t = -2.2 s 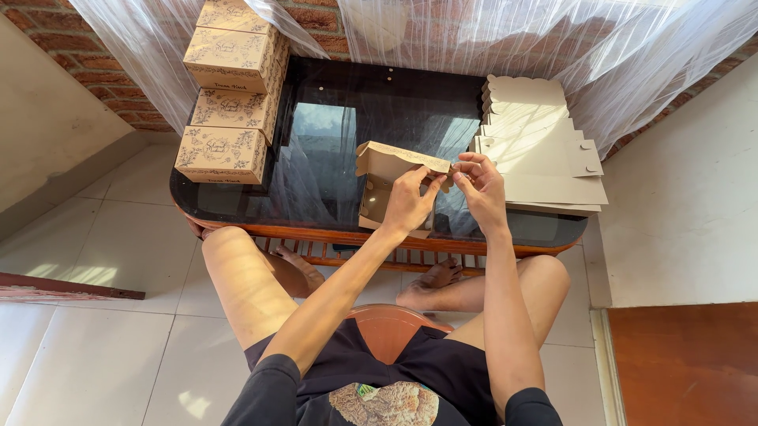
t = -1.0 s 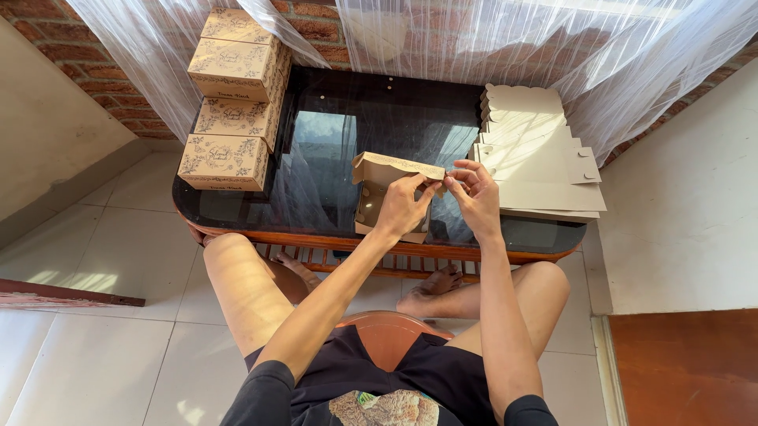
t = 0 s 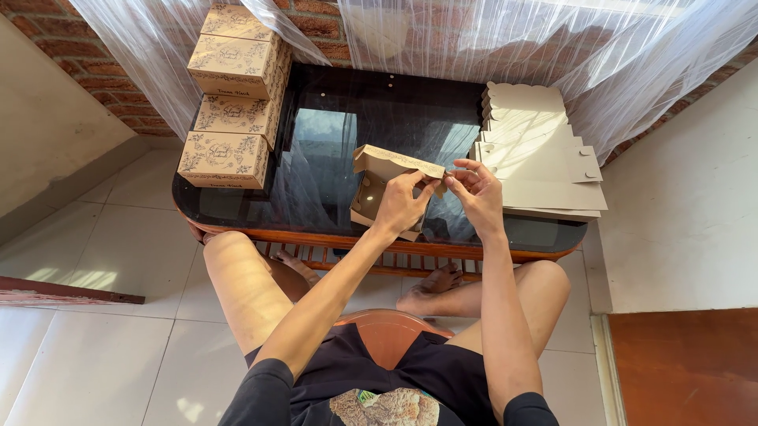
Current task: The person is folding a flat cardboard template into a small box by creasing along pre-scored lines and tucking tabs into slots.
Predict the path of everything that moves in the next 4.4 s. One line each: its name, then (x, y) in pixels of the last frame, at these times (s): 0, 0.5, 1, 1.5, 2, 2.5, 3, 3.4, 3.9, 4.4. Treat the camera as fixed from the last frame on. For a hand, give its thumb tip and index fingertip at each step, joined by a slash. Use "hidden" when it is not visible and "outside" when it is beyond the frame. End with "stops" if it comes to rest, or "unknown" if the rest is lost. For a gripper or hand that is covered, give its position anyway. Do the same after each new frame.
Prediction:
right hand: (445, 181)/(454, 160) (445, 182)/(455, 162) (444, 181)/(456, 160) (445, 179)/(450, 162) (438, 182)/(450, 161) (440, 181)/(450, 164) (440, 180)/(447, 165) (438, 182)/(447, 168) (435, 183)/(446, 172) (438, 183)/(440, 184)

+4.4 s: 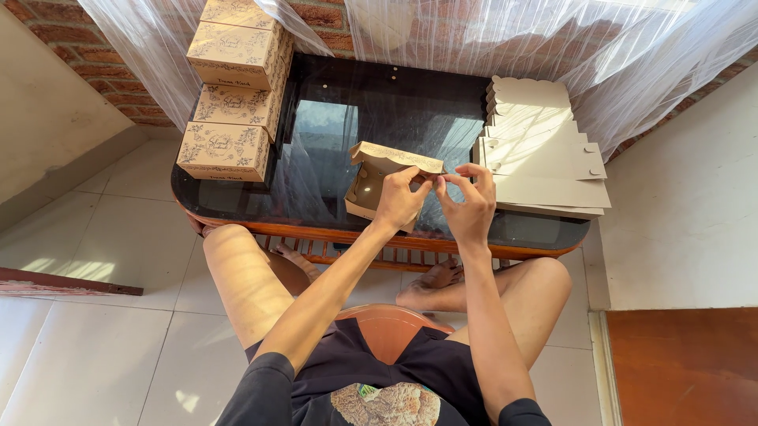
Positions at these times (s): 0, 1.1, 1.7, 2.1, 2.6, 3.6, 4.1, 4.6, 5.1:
printed kraft cardboard box: (388, 183) (394, 192) (395, 195) (399, 196) stops
left hand: (440, 178)/(436, 183) (414, 190)/(411, 197) (357, 183)/(344, 160) (359, 178)/(358, 163) (358, 177)/(363, 167) (360, 172)/(361, 173) (362, 174)/(363, 173) (363, 176)/(365, 173) (368, 176)/(362, 172)
right hand: (441, 178)/(443, 180) (444, 175)/(441, 172) (446, 173)/(444, 173) (444, 178)/(448, 175) (359, 187)/(375, 183) (366, 182)/(365, 183) (366, 180)/(366, 179) (369, 183)/(362, 181) (374, 183)/(369, 178)

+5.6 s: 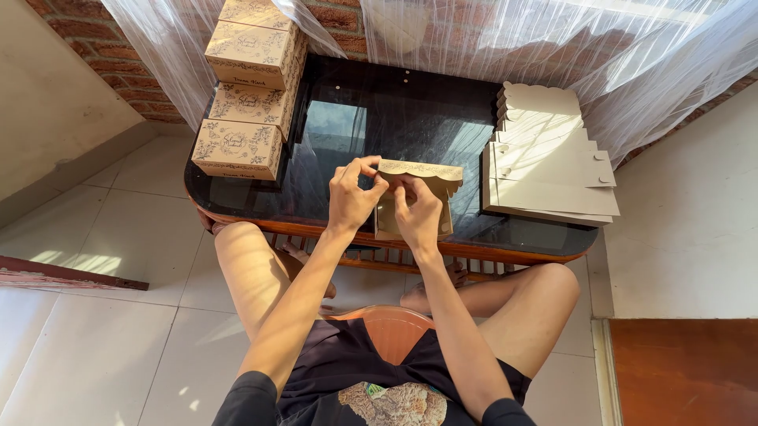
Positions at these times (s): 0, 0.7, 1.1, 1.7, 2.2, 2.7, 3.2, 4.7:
left hand: (377, 177)/(376, 179) (383, 172)/(376, 177) (372, 187)/(393, 168) (381, 212)/(390, 177) (369, 214)/(387, 181) (374, 214)/(382, 179) (374, 213)/(384, 190) (401, 205)/(379, 165)
right hand: (398, 185)/(393, 180) (457, 187)/(450, 195) (456, 195)/(439, 174) (438, 216)/(434, 187) (429, 229)/(431, 200) (429, 224)/(430, 198) (427, 229)/(429, 200) (411, 215)/(448, 175)

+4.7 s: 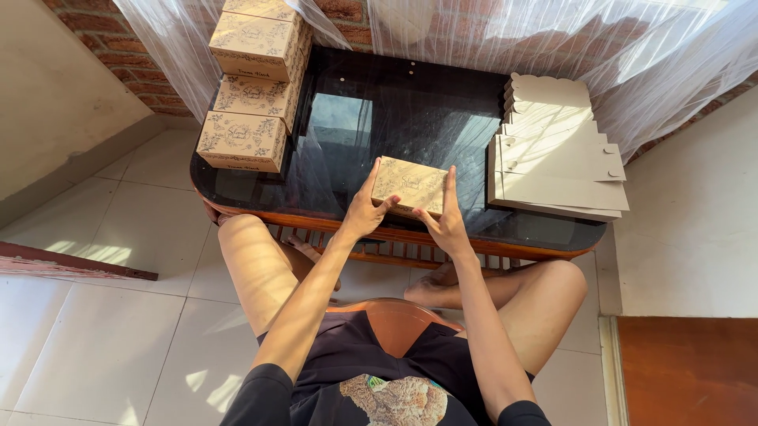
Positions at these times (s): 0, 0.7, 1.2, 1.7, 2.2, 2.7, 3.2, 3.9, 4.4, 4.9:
printed kraft cardboard box: (410, 188) (409, 175) (409, 169) (342, 132) (235, 93) (247, 83) stops
left hand: (403, 197)/(381, 157) (391, 188)/(373, 163) (378, 184)/(371, 160) (345, 153)/(307, 126) (244, 101)/(194, 83) (247, 105)/(215, 74) (369, 183)/(365, 178) (382, 186)/(375, 197) stops
right hand: (413, 207)/(452, 167) (415, 197)/(434, 177) (430, 195)/(452, 167) (359, 151)/(382, 119) (291, 168)/(298, 134) (413, 205)/(409, 180) (431, 190)/(428, 183) (500, 182)/(514, 176) (536, 182)/(531, 190) (531, 184)/(530, 189)

